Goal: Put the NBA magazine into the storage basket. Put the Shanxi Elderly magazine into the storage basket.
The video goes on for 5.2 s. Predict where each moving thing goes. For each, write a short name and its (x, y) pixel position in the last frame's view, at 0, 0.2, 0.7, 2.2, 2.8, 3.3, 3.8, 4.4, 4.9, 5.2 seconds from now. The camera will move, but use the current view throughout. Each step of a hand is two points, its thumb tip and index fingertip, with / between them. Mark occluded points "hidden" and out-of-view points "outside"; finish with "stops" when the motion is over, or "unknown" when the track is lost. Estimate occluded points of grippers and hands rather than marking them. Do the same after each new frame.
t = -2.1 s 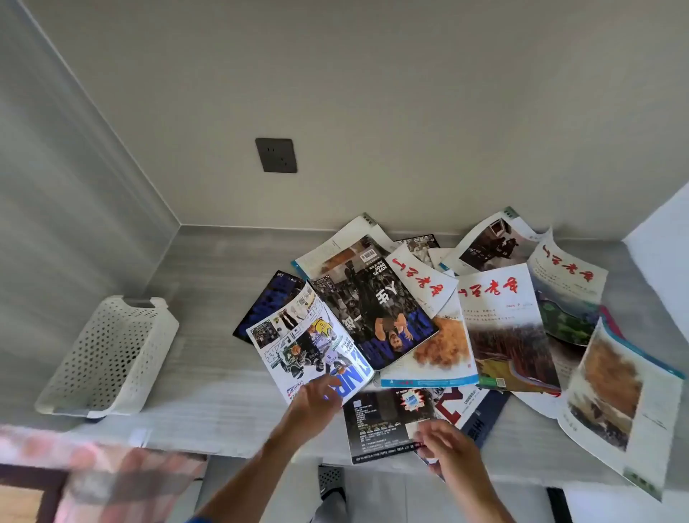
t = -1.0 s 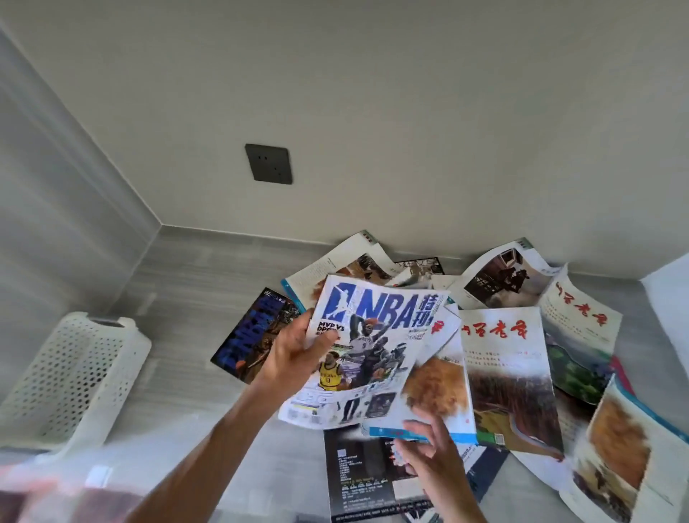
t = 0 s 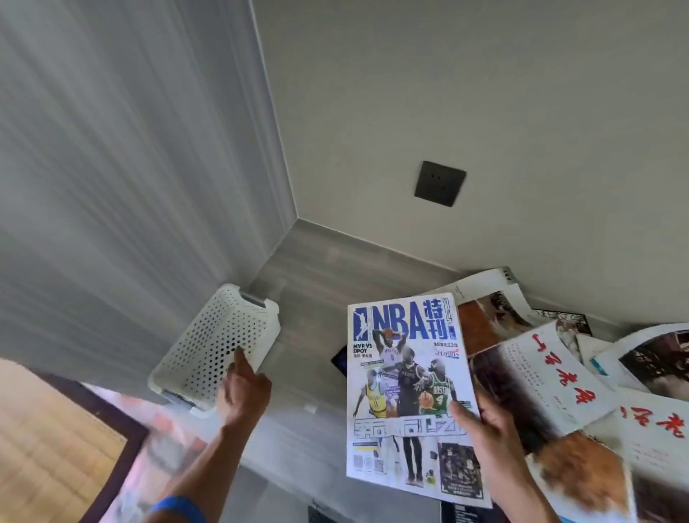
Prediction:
white perforated plastic basket: (216, 349) (249, 328) (333, 301) stops
white NBA magazine with blue title: (412, 397) (393, 386) (394, 316) (330, 257) (337, 258) stops
Shanxi Elderly magazine with autumn cover: (641, 458) (641, 458) (641, 458) (641, 458) (641, 458) (608, 453) (536, 377) (419, 365) (357, 246) (328, 238)
left hand: (263, 375)/(248, 353) (279, 352)/(278, 338) (347, 291)/(351, 281) (334, 315)/(332, 293) (501, 442)/(507, 424) (546, 458)/(563, 458) (546, 393)/(565, 371) (376, 359)/(385, 357) (304, 247)/(306, 241) (282, 235)/(284, 235)
right hand: (443, 405)/(444, 381) (424, 395)/(429, 374) (421, 331)/(425, 311) (387, 326)/(385, 300) outside/(614, 509) (616, 492)/(612, 490) (527, 476)/(519, 436) (464, 386)/(457, 370) (411, 248)/(405, 245) (375, 230)/(365, 231)

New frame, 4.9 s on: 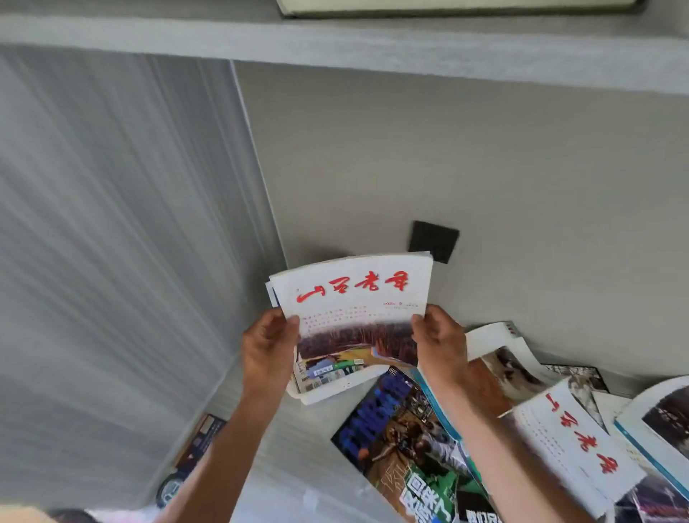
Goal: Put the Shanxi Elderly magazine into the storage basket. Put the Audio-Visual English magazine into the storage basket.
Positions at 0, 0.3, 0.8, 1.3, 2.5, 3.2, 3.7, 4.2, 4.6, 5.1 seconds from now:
Shanxi Elderly magazine with autumn cover: (353, 315) (321, 302) (322, 322) (334, 325) (334, 325) (334, 325) hidden hidden hidden hidden
Shanxi Elderly magazine with autumn cover: (544, 426) (544, 426) (544, 426) (524, 451) (387, 463) (332, 335) (328, 314) (321, 315) stops
Audio-Visual English magazine: (479, 515) (479, 515) (479, 515) (479, 515) (479, 515) (479, 515) (479, 515) (479, 515) (479, 515) outside
left hand: (297, 323)/(298, 319) (272, 304)/(274, 304) (290, 339)/(285, 320) (411, 439)/(428, 426) (350, 485)/(354, 468) (283, 358)/(283, 352) (276, 319)/(278, 312) (302, 377)/(301, 357) outside/(413, 513) outside
right hand: (412, 317)/(405, 314) (371, 293)/(360, 294) (388, 365)/(379, 344) (499, 479)/(491, 455) (456, 513)/(453, 521) (395, 324)/(403, 318) (365, 316)/(360, 295) (414, 409)/(404, 385) outside/(476, 510) outside

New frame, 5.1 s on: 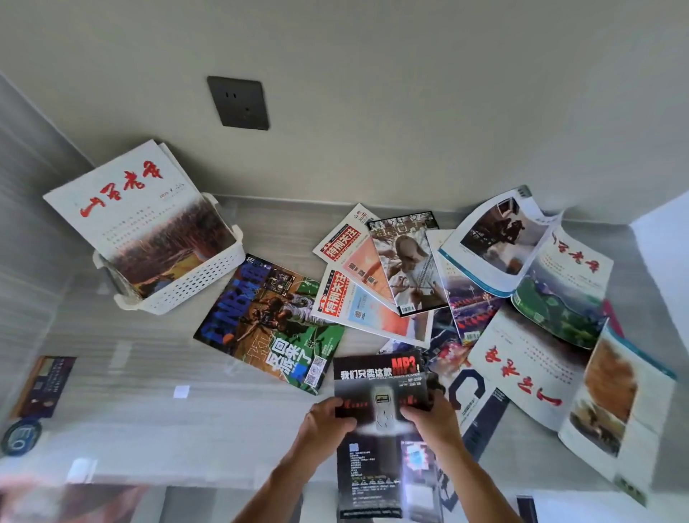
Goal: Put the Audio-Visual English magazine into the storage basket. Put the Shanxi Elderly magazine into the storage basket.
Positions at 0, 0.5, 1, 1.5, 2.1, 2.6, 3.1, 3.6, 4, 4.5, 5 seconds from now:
Audio-Visual English magazine: (385, 431) (318, 348) (324, 345) (308, 345) (213, 354) (119, 254) (140, 231) (173, 236) stops
Shanxi Elderly magazine with autumn cover: (560, 388) (560, 388) (560, 388) (560, 388) (560, 388) (560, 388) (560, 388) (560, 388) (616, 382) (636, 357) (434, 345)
left hand: (353, 423)/(354, 408) (228, 302)/(289, 306) (278, 361)/(263, 311) (238, 340)/(241, 309) (168, 367)/(167, 369) (58, 278)/(51, 271) (83, 245)/(79, 241) (322, 311)/(325, 286) (409, 358)/(409, 339) (439, 355)/(449, 346) (362, 316)/(373, 317)
right hand: (399, 408)/(407, 394) (361, 377)/(348, 360) (367, 342)/(365, 299) (297, 324)/(300, 315) (249, 358)/(242, 345) (175, 229)/(175, 222) (190, 229)/(170, 200) (411, 354)/(409, 332) (536, 402)/(558, 388) (543, 387)/(551, 366) (442, 310)/(465, 264)

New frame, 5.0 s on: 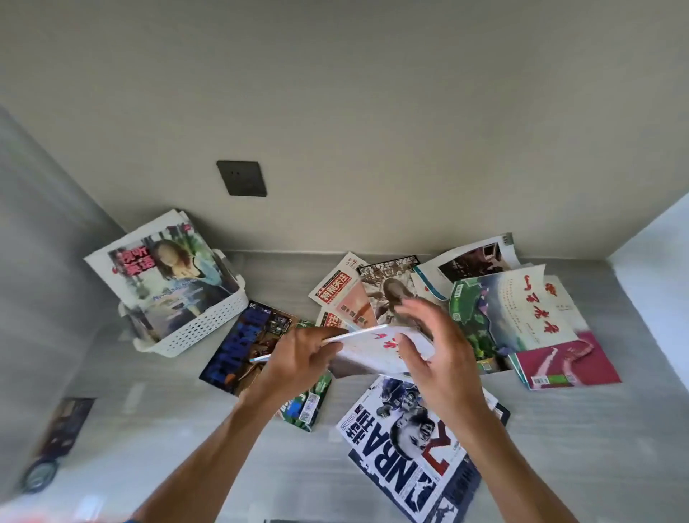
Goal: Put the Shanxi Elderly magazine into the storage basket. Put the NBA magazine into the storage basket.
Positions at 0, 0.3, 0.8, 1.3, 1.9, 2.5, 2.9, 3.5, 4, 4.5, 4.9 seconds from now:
Shanxi Elderly magazine with autumn cover: (361, 350) (248, 363) (184, 390) (116, 258) (152, 268) (165, 275) stops
white NBA magazine with large 3: (409, 440) (409, 440) (409, 440) (409, 440) (409, 440) (409, 440) (407, 429) (409, 416) (363, 343) (233, 348) (209, 409)
left hand: (333, 345)/(343, 345) (228, 377)/(235, 360) (144, 397)/(149, 385) (73, 289)/(63, 284) (106, 298)/(95, 283) (214, 347)/(216, 330) (350, 433)/(357, 414) (370, 452)/(370, 436) (282, 382)/(308, 381) (178, 363)/(182, 347) (141, 402)/(151, 404)
right hand: (394, 334)/(407, 294) (326, 372)/(336, 328) (259, 378)/(258, 391) (174, 248)/(164, 236) (176, 266)/(178, 240) (308, 375)/(309, 358) (410, 438)/(418, 408) (444, 405)/(445, 408) (364, 368)/(364, 368) (306, 408)/(318, 382) (241, 377)/(258, 392)

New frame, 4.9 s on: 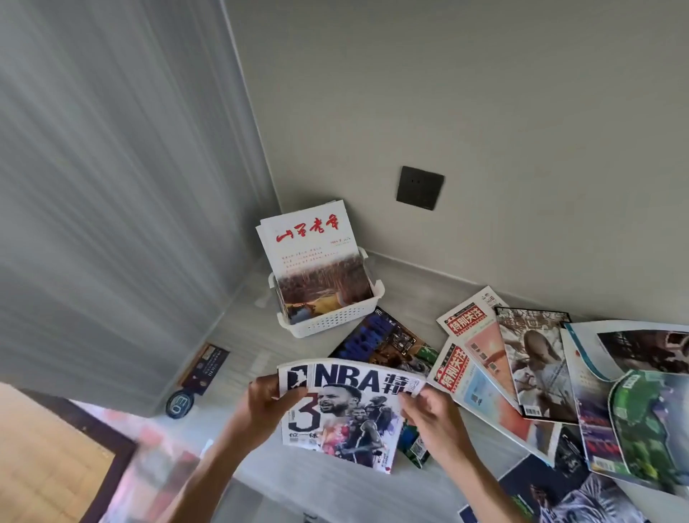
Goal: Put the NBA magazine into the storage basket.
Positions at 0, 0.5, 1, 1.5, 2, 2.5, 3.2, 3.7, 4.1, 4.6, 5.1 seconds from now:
white NBA magazine with large 3: (344, 412) (316, 241) (319, 264) (313, 259) (313, 259) (313, 259) (313, 259) (313, 259) (313, 259) (313, 259) hidden
navy NBA magazine with Wolves player: (560, 494) (560, 494) (560, 494) (560, 494) outside outside (455, 483) (395, 371) (343, 395) (318, 242) (315, 260)
left hand: (307, 390)/(310, 393) (262, 244)/(266, 237) (270, 254)/(265, 249) (423, 419)/(433, 402) outside (541, 456)/(548, 469) (450, 476)/(448, 448) (346, 396)/(349, 389) (296, 395)/(303, 389) (271, 260)/(275, 247) (276, 280)/(269, 270)
right hand: (397, 398)/(407, 419) (360, 208)/(353, 210) (358, 239)/(364, 219) (488, 506)/(480, 479) outside (601, 498)/outside (455, 446)/(440, 429) (429, 390)/(430, 375) (387, 410)/(384, 420) (369, 244)/(367, 235) (355, 281)/(353, 259)

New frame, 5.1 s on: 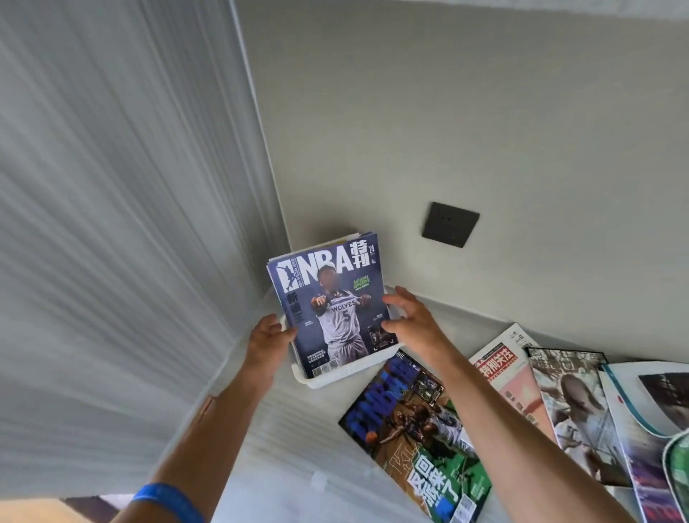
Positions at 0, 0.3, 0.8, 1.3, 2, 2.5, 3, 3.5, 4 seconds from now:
navy NBA magazine with Wolves player: (334, 304) (349, 319) stops
brown and green NBA magazine: (418, 434) (418, 434) (452, 449) (512, 502) outside (516, 504) (511, 512) (432, 437) (323, 279)
left hand: (292, 331)/(284, 318) (339, 423)/(344, 401) outside/(419, 487) (397, 498)/(423, 469) (387, 459)/(396, 434) (395, 489)/(391, 442) (387, 482)/(392, 455) (338, 404)/(348, 387) (274, 278)/(272, 260)
right hand: (383, 330)/(378, 304) (442, 481)/(436, 452) (469, 506)/(481, 512) (508, 493)/(506, 514) (547, 481)/(547, 495) (526, 520)/(547, 440) (502, 480)/(497, 478) (461, 402)/(458, 404) (380, 270)/(372, 273)

